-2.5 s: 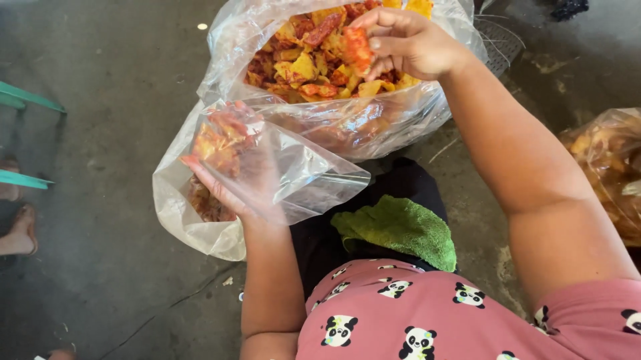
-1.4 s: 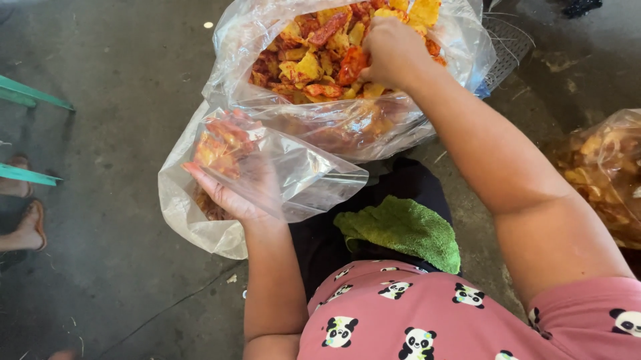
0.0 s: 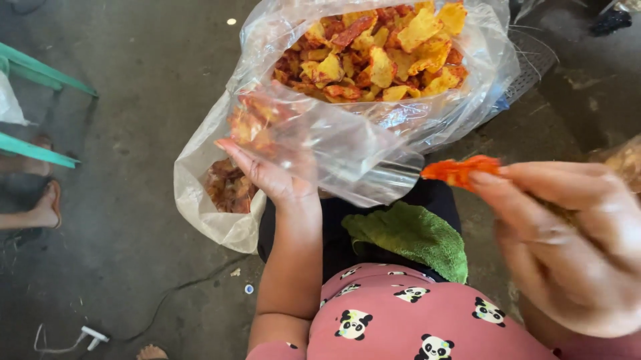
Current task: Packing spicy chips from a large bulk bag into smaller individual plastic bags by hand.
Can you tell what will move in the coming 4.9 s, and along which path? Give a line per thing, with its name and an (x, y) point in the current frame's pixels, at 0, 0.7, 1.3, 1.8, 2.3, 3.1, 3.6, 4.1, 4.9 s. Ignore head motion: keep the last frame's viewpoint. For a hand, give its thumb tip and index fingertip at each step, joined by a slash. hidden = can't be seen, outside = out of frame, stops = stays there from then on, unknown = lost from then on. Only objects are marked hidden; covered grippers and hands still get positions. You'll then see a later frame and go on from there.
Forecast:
small clear plastic bag: (311, 145) (348, 160) (362, 166) (363, 161) (382, 165) (435, 202) (445, 207) (453, 209) (437, 211)
red spicy chip: (461, 171) (361, 163) (380, 154) (372, 159) (397, 151) (393, 182) (410, 196) (417, 194) (411, 199)
left hand: (219, 143)/(245, 101) (252, 153)/(277, 97) (282, 158)/(304, 108) (294, 161)/(327, 117) (320, 167)/(341, 118) (359, 178)/(392, 158) (382, 179)/(413, 162) (385, 182)/(418, 164) (402, 206)/(420, 165)
right hand: (539, 191)/(492, 175) (395, 201)/(377, 163) (395, 212)/(389, 179) (377, 220)/(368, 191) (400, 180)/(402, 167) (439, 214)/(416, 199) (453, 206)/(425, 197) (452, 232)/(441, 199) (459, 207)/(451, 183)

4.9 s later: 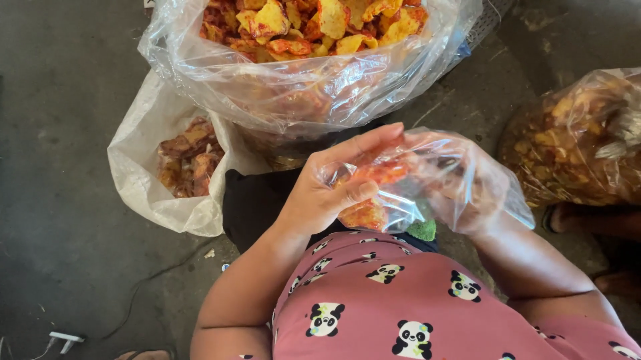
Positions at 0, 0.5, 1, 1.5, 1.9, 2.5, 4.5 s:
small clear plastic bag: (416, 182) (420, 180) (426, 180) (444, 166) (419, 142) (372, 141) (213, 138)
left hand: (378, 184)/(394, 132) (360, 158)/(388, 130) (368, 156)/(393, 124) (322, 147)/(365, 118) (317, 170)/(348, 114) (270, 144)/(352, 129) (193, 179)/(225, 141)
right hand: (438, 173)/(428, 148) (430, 178)/(405, 148) (426, 188)/(403, 160) (439, 197)/(399, 128) (461, 160)/(425, 138) (396, 148)/(400, 155) outside

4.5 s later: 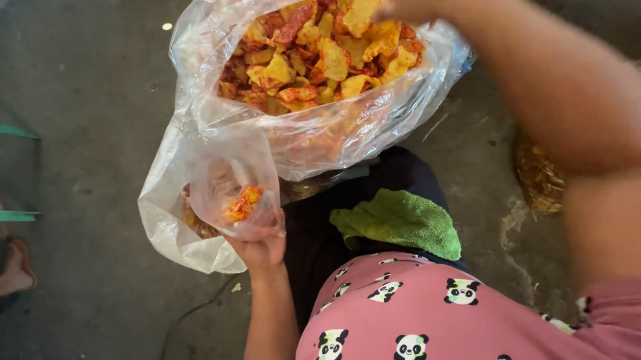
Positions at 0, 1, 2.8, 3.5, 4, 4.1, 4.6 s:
small clear plastic bag: (235, 185) (240, 182) (275, 168) (299, 182) (324, 191) (334, 199) (346, 196)
bunch of yellow chips: hidden (353, 66) (311, 96) (331, 174) (332, 209) (335, 220) (340, 206)
left hand: (220, 227)/(246, 186) (227, 222)/(252, 186) (226, 219)/(255, 183) (238, 227)/(268, 186) (257, 225)/(273, 185) (263, 223)/(279, 183) (286, 206)/(302, 177)
right hand: (372, 18)/(390, 8) (360, 52)/(347, 53) (333, 134)/(297, 90) (354, 194)/(336, 153) (344, 216)/(312, 183) (352, 219)/(316, 194) (373, 214)/(354, 185)

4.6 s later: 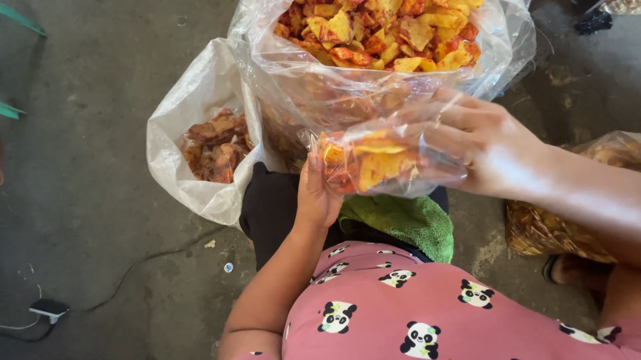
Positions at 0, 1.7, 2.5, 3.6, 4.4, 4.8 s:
small clear plastic bag: (381, 158) (287, 161) (264, 150) (290, 146) (334, 148) (362, 155)
bunch of yellow chips: (381, 160) (280, 153) (258, 146) (283, 144) hidden hidden
broad yellow chip: hidden hidden (441, 1) (428, 23) (333, 145) (339, 156)
left hand: (314, 155)/(333, 135) (237, 157)/(276, 113) (217, 163)/(253, 127) (225, 160)/(258, 118) (264, 169)/(285, 119) (277, 174)/(294, 121)
right hand: (409, 177)/(403, 141) (470, 11)/(456, 6) outside outside (369, 145)/(362, 124) (402, 175)/(362, 151)

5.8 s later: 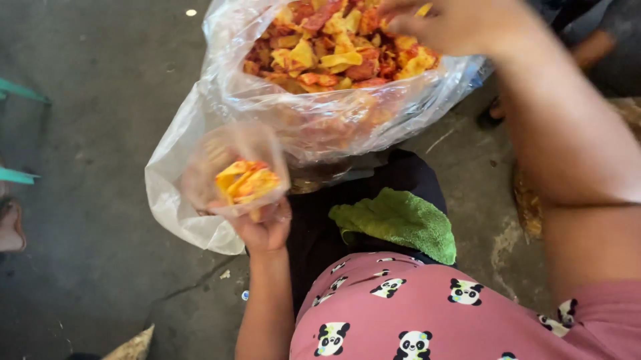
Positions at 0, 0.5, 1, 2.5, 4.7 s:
small clear plastic bag: (238, 172) (225, 175) (252, 160) (323, 161) (273, 138)
broad yellow chip: (243, 180) (232, 180) (249, 171) (293, 166) hidden
orange-red chip: hidden (362, 55) (359, 51) (315, 171) hidden
left hand: (215, 207)/(240, 164) (212, 200)/(238, 165) (216, 197)/(247, 157) (247, 189)/(283, 154) (314, 195)/(271, 145)
right hand: (388, 24)/(380, 17) (366, 53)/(363, 55) (405, 59)/(377, 51) (374, 181)/(317, 190) (366, 53)/(363, 47)

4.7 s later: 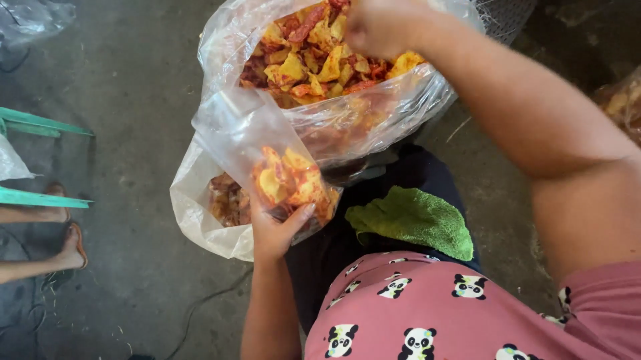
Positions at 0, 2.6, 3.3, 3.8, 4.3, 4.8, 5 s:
small clear plastic bag: (265, 155) (303, 160) (333, 185) (333, 199) (315, 194) (392, 187) (414, 195)
large flat yellow chip: hidden (284, 94) (297, 198) (323, 209) (294, 187) (388, 188) (405, 191)
left hand: (310, 206)/(266, 161) (318, 208)/(287, 164) (338, 232)/(312, 174) (339, 240)/(322, 179) (336, 227)/(311, 163) (398, 205)/(393, 165) (421, 208)/(412, 173)
right hand: (352, 58)/(350, 52) (298, 75)/(298, 73) (332, 180)/(320, 184) (373, 196)/(349, 204) (351, 216)/(322, 185) (428, 195)/(424, 191) (445, 209)/(441, 209)

